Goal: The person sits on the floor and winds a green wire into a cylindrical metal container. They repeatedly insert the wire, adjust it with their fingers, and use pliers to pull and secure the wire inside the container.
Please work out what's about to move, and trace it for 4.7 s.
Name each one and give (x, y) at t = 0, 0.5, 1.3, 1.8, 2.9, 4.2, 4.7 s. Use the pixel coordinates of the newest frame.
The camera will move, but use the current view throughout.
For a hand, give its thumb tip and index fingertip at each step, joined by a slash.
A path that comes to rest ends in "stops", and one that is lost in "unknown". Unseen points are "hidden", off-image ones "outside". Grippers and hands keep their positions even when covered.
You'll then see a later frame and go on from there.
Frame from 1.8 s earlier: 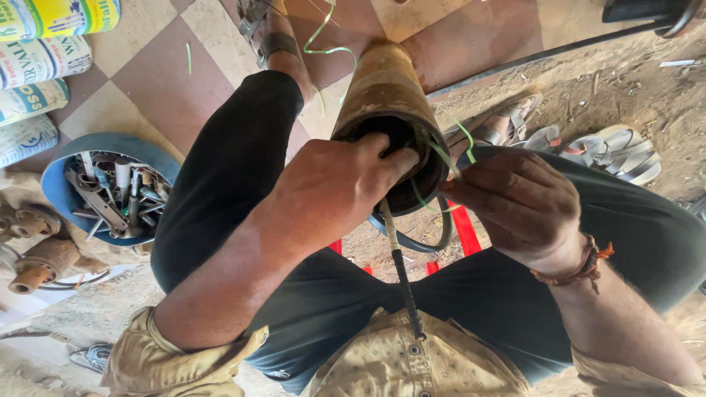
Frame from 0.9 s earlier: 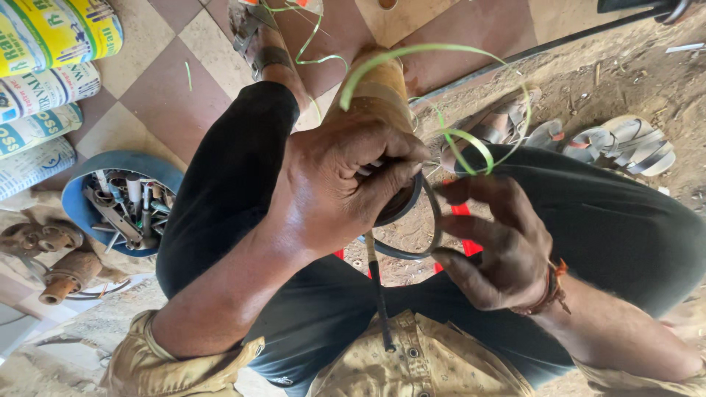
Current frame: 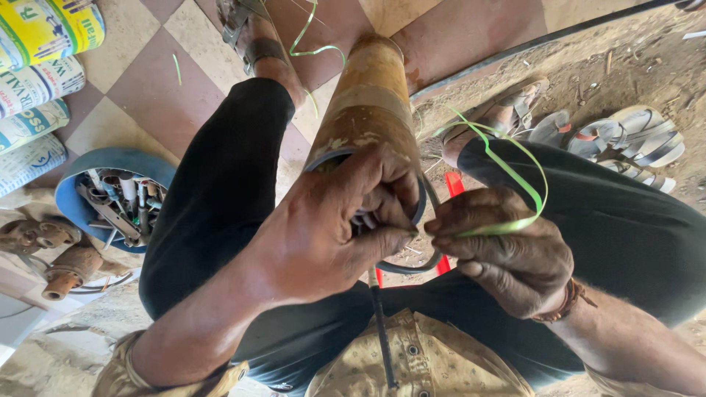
rusty cylindrical metal casing: (366, 132) (368, 139) (348, 133) (350, 132) (353, 132) (282, 160) (282, 160)
green plastic binding strip: (529, 198) (576, 196) (404, 153) (406, 148) (438, 155) (425, 221) (438, 216)
thin black rod with cream end: (377, 303) (377, 294) (379, 281) (379, 279) (360, 286) (376, 293) (376, 293)
left hand: (406, 236)/(395, 201) (361, 346)/(390, 322) (371, 343)/(386, 301) (367, 336)/(383, 296) (337, 339)/(364, 302) (327, 235)/(347, 230) (336, 239)/(339, 230)
right hand: (461, 269)/(446, 250) (481, 238)/(474, 208) (395, 217)/(379, 190) (378, 207)/(377, 189) (395, 212)/(391, 194) (407, 270)/(365, 233) (425, 269)/(394, 236)

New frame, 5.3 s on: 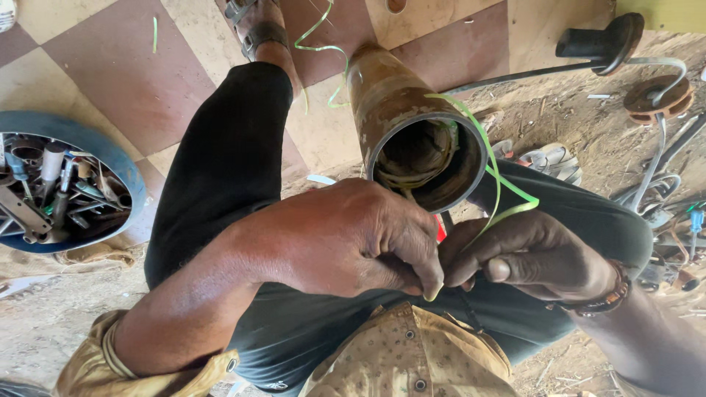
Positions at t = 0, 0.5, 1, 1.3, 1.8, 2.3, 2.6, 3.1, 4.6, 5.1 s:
rusty cylindrical metal casing: (406, 121) (406, 121) (405, 111) (400, 110) (410, 114) (429, 106) (429, 106) (429, 106) (397, 93) (391, 114)
green plastic binding strip: (502, 187) (503, 154) (470, 135) (468, 132) (503, 134) (526, 140) (525, 156) (552, 181) (482, 166) (478, 162)
thin black rod with cream end: (441, 257) (441, 257) (441, 257) (441, 257) (441, 257) (441, 257) (441, 257) (441, 257) (442, 273) (445, 262)
left hand: (419, 298)/(436, 293) (408, 149)/(406, 136) (386, 160)/(382, 141) (382, 164)/(378, 146) (408, 209)/(440, 183) (445, 186)/(442, 170) (440, 165)/(444, 159) (446, 183)/(447, 174) (429, 329)/(458, 296) (434, 334)/(461, 289)
right hand: (501, 268)/(462, 279) (460, 194)/(433, 160) (401, 191)/(401, 163) (404, 186)/(399, 163) (504, 200)/(454, 191) (516, 260)/(486, 228) (484, 248)/(474, 210) (521, 234)/(502, 204) (418, 197)/(411, 182) (423, 200)/(419, 192)

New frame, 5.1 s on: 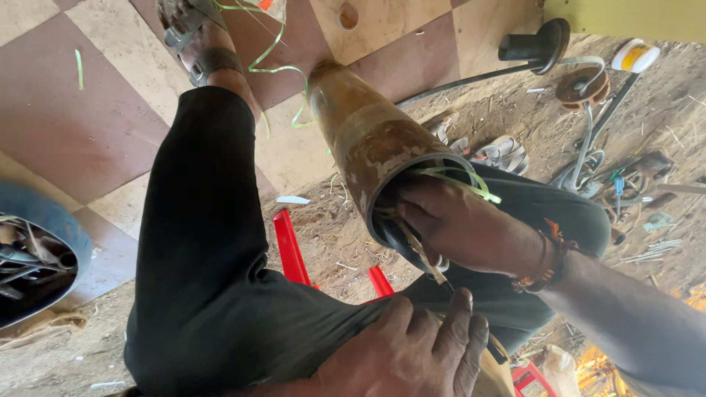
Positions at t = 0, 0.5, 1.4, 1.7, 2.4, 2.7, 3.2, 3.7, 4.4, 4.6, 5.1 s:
rusty cylindrical metal casing: (377, 149) (378, 148) (384, 150) (381, 150) (377, 147) (376, 148) (377, 149) (386, 146) (443, 214) (443, 214) (424, 175)
green plastic binding strip: (458, 180) (464, 180) (461, 183) (455, 184) (457, 183) (456, 189) (467, 194) (463, 201) (455, 216) (451, 206) (418, 178)
thin black rod with cream end: (448, 287) (448, 286) (446, 287) (446, 289) (446, 288) (445, 289) (445, 290) (491, 253) (555, 202) (588, 204) hidden
left hand: (453, 363)/(471, 314) (450, 358)/(475, 314) (449, 362)/(470, 314) (455, 363)/(468, 316) (456, 360)/(471, 312) (453, 366)/(471, 321) (468, 358)/(466, 316) (486, 308)/(505, 288) (461, 160)/(450, 150) (434, 170)/(433, 160) (413, 244)/(418, 208)
right hand: (411, 223)/(404, 213) (403, 218)/(395, 217) (407, 217)/(402, 207) (407, 234)/(400, 214) (397, 226)/(398, 219) (404, 238)/(402, 221) (396, 212)/(401, 224) (406, 198)/(388, 187) (526, 223)/(516, 209) (565, 220)/(558, 204) unknown

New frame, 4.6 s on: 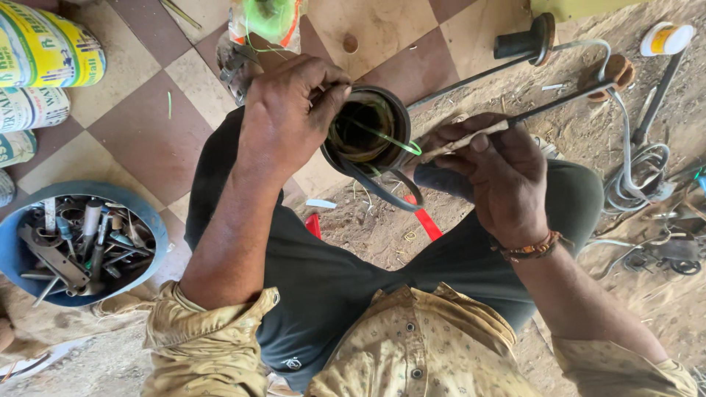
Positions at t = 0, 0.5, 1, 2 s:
left hand: (350, 93)/(345, 83) (380, 188)/(381, 157) (375, 178)/(364, 151) (332, 119)/(329, 115)

